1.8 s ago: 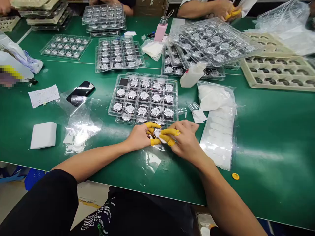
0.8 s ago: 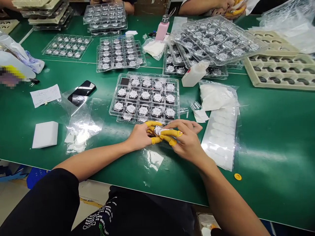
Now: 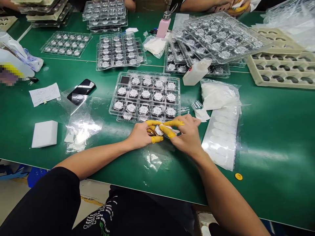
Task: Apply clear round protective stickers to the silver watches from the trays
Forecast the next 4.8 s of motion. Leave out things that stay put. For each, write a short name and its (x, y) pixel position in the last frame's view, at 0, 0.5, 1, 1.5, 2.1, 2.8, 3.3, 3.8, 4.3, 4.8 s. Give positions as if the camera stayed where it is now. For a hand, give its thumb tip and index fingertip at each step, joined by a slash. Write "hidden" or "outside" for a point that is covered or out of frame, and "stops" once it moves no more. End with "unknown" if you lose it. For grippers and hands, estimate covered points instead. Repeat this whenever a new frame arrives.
silver watch: (159, 130) (157, 131) (159, 129) (162, 136) (164, 140) (160, 130) stops
clear sticker sheet: hidden hidden (170, 133) hidden hidden (166, 139) (165, 141) (166, 141) (169, 140) (163, 153)
small white wiping cloth: (168, 130) (167, 130) (196, 123) hidden hidden (193, 126) stops
left hand: (161, 142)/(162, 126) (162, 142)/(162, 126) (163, 139)/(161, 123) (164, 145)/(167, 131) (164, 148)/(168, 134) (163, 141)/(162, 124) stops
right hand: (163, 129)/(162, 130) (163, 129)/(162, 130) (182, 123)/(185, 114) (171, 133)/(170, 131) (174, 129)/(172, 133) (162, 131)/(164, 130) (162, 130)/(163, 130) (162, 130)/(163, 131) (205, 115)/(192, 117) (155, 137)/(162, 132)

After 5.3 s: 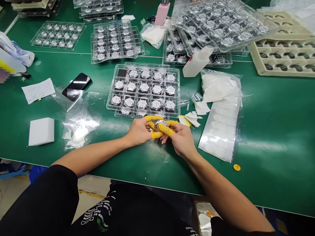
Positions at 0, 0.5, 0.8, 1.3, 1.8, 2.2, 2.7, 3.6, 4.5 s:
clear plastic watch tray: (144, 88) (144, 88) (144, 88) (144, 88) (144, 88) (144, 88) (144, 88) (144, 88) (142, 94)
right hand: (158, 127)/(160, 127) (165, 126)/(162, 129) (161, 130)/(159, 126) (163, 125)/(162, 132) (166, 125)/(162, 131) (165, 126)/(160, 130) (160, 128)/(160, 127) (154, 87)/(158, 84) (172, 104)/(177, 102)

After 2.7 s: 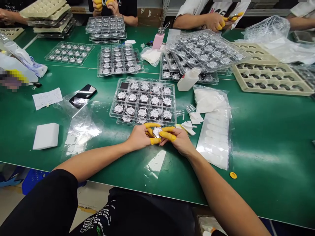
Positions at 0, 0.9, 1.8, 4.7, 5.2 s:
clear plastic watch tray: (143, 100) (143, 100) (143, 104) (205, 51) (205, 51)
left hand: (160, 142)/(160, 127) (160, 142)/(164, 130) (161, 144)/(161, 132) stops
right hand: (159, 135)/(159, 135) (153, 99)/(157, 96) (170, 113)/(174, 112) unknown

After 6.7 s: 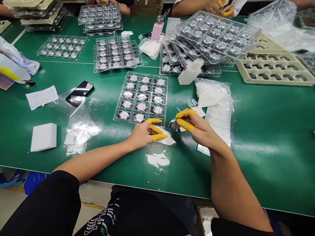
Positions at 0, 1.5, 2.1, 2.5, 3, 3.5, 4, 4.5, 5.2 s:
silver watch: (174, 125) (158, 129) stops
small white wiping cloth: hidden (169, 130) (212, 104) (202, 59) (204, 60) (168, 128) (171, 127) (172, 132) (173, 129)
right hand: (174, 120)/(175, 117) (164, 128)/(162, 128) (198, 97)/(199, 96) (196, 53)/(207, 61) (197, 50)/(210, 53) (162, 129)/(160, 128) (163, 128)/(162, 128) (165, 129)/(165, 130) (164, 129)/(166, 130)

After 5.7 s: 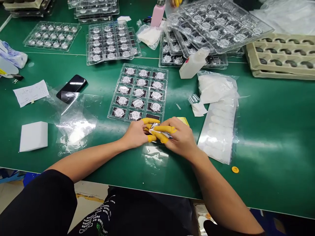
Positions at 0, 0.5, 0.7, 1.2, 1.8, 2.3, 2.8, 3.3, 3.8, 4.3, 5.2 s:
clear sticker sheet: (166, 138) (168, 135) (169, 133) (171, 136) (168, 138) (165, 139) (167, 139) (168, 139) (157, 151) (162, 144) (162, 145)
small white wiping cloth: (162, 132) (164, 132) (180, 118) (177, 119) (177, 119) (177, 119) (177, 119) (177, 119) (177, 119) (186, 119) (191, 120)
small yellow and white pad: (184, 121) (184, 121) (184, 121) (184, 121) (184, 121) (184, 121) (184, 121) (184, 121) (184, 121) (198, 121) (245, 111)
right hand: (160, 130)/(159, 129) (158, 127)/(158, 127) (173, 118)/(177, 112) (172, 129)/(173, 128) (166, 126)/(167, 125) (159, 128)/(160, 128) (158, 128)/(160, 127) (191, 115)/(184, 114) (161, 125)/(164, 132) (189, 126)/(200, 124) (223, 117)/(218, 116)

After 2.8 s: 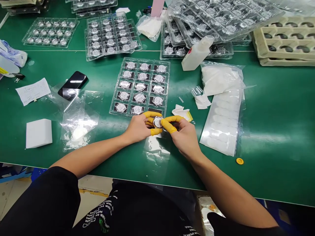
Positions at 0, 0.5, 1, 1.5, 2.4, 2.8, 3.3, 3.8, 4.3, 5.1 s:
silver watch: (157, 122) (159, 122) (159, 123) (159, 122) (160, 123) (159, 123) (159, 123) (159, 124) (160, 124) (155, 113)
clear sticker sheet: (169, 133) (171, 133) (160, 145) (164, 138) (164, 139) (162, 140) (163, 139) (164, 144) (164, 142) (161, 147)
small white wiping cloth: (180, 112) (180, 112) (180, 112) (189, 113) (193, 112) stops
small yellow and white pad: (188, 116) (188, 116) (188, 116) (201, 113) (251, 101) (163, 128) (172, 124) (169, 123) stops
left hand: (161, 132)/(160, 116) (162, 133)/(161, 117) (161, 133)/(162, 117) (161, 133)/(161, 117) (162, 134)/(162, 118) (159, 133)/(161, 118) (161, 133)/(162, 118) (162, 135)/(163, 119) (163, 134)/(164, 117) (168, 141)/(166, 130)
right hand: (160, 122)/(162, 122) (194, 107)/(186, 107) (163, 118)/(166, 126) (191, 120)/(203, 118) (227, 109)/(222, 108) (168, 132)/(162, 132) (169, 123)/(174, 128) (166, 128)/(173, 133) (163, 120)/(165, 114) (162, 96)/(160, 98)

